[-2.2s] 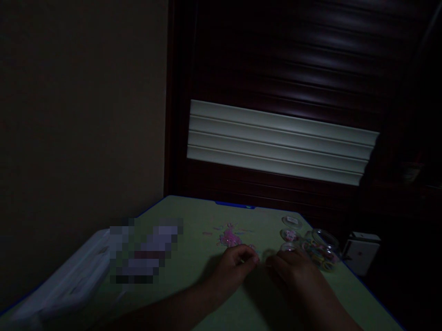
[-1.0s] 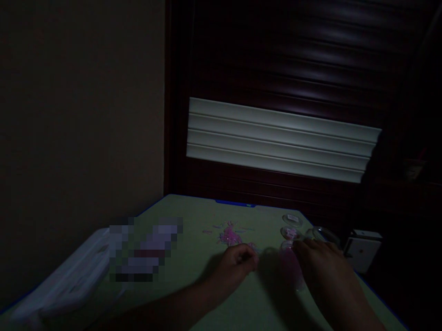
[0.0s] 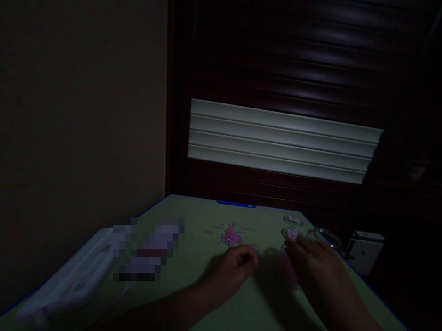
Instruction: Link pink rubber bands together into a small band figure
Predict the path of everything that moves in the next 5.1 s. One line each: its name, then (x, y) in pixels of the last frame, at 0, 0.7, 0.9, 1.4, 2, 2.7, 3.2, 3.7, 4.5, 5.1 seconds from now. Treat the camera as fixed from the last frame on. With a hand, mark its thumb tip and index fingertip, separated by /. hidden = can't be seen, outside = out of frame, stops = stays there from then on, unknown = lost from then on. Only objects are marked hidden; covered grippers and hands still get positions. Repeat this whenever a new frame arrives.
left hand: (262, 263)/(259, 266) (235, 253)/(236, 257) (237, 256)/(237, 261) (233, 255)/(237, 260) (237, 253)/(242, 254) (249, 261)/(254, 258) (252, 267)/(256, 265) (253, 267)/(255, 266) (251, 264)/(253, 263) (251, 263)/(253, 263)
right hand: (299, 257)/(284, 249) (275, 263)/(268, 267) (275, 264)/(267, 267) (275, 264)/(267, 268) (275, 263)/(268, 269) (277, 264)/(270, 267) (280, 264)/(276, 275) (280, 263)/(278, 275) (315, 261)/(299, 260) (315, 261)/(296, 256)

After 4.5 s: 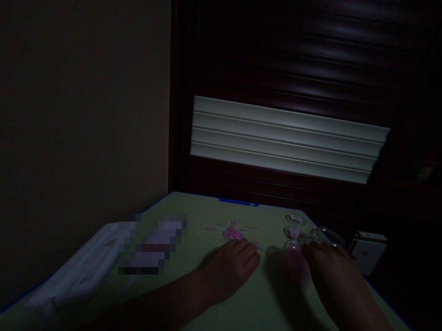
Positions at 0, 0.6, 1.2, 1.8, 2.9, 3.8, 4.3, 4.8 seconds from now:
left hand: (254, 261)/(256, 261) (253, 261)/(256, 261) (236, 239)/(238, 244) (235, 249)/(234, 256) (228, 252)/(240, 244) (248, 257)/(255, 257) (257, 271)/(258, 272) (258, 269)/(259, 269)
right hand: (318, 260)/(302, 259) (318, 260)/(299, 255) (306, 257)/(290, 255) (302, 259)/(291, 263) (291, 255)/(288, 262) (284, 258)/(279, 265) (280, 266)/(273, 277) (285, 263)/(279, 275)

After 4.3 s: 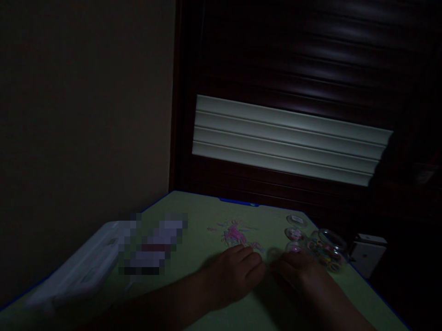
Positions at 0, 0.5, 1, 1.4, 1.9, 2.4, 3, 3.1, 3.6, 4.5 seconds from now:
left hand: (259, 273)/(260, 273) (259, 271)/(260, 270) (258, 269)/(259, 270) (257, 269)/(259, 269) (256, 268)/(258, 269) (256, 267)/(258, 269) (248, 260)/(254, 261) (242, 256)/(248, 257) (231, 252)/(240, 248) (238, 249)/(238, 254)
right hand: (281, 268)/(274, 279) (286, 265)/(281, 277) (287, 266)/(275, 271) (288, 261)/(281, 269) (311, 257)/(294, 244) (315, 260)/(296, 247) (299, 258)/(291, 260) (297, 258)/(291, 262) stops

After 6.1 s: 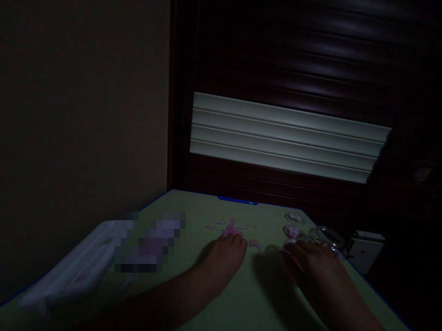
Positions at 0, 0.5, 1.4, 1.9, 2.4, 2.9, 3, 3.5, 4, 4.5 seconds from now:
left hand: (231, 252)/(241, 248) (232, 253)/(244, 248) (255, 265)/(258, 264) (260, 275)/(261, 277) (257, 271)/(260, 271) (254, 264)/(257, 263) stops
right hand: (289, 256)/(287, 260) (290, 256)/(287, 260) (279, 270)/(270, 261) (274, 278)/(268, 281) (279, 267)/(273, 277) (303, 255)/(291, 251) (307, 255)/(293, 249) (312, 258)/(296, 253) (312, 257)/(297, 251) (284, 260)/(279, 266)

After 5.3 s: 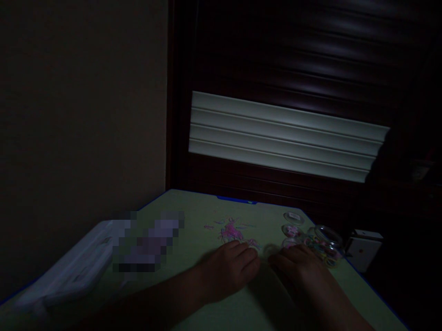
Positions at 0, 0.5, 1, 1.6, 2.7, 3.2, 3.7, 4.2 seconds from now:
left hand: (254, 267)/(256, 266) (254, 266)/(256, 265) (254, 266)/(255, 266) (253, 265)/(256, 264) (253, 264)/(255, 264) (250, 263)/(252, 263) (224, 243)/(234, 241) (230, 248)/(236, 246)
right hand: (279, 263)/(273, 271) (281, 262)/(276, 271) (279, 262)/(275, 272) (292, 261)/(285, 265) (310, 258)/(294, 253) (290, 261)/(283, 267) (287, 260)/(281, 268) (285, 258)/(279, 267)

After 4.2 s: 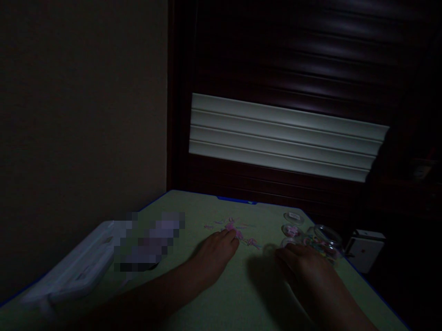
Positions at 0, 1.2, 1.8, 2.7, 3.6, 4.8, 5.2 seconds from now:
small pink band: hidden hidden (246, 244) (254, 244) (262, 259) hidden hidden
left hand: (230, 248)/(236, 246) (237, 253)/(240, 253) (244, 250)/(248, 253) (256, 247)/(255, 254) (261, 258)/(260, 266) (247, 259)/(251, 263) (245, 261)/(249, 265)
right hand: (285, 258)/(278, 266) (283, 259)/(278, 267) (282, 260)/(278, 268) (279, 265)/(274, 271) (278, 268)/(270, 276) (301, 257)/(285, 251) (313, 255)/(296, 246)

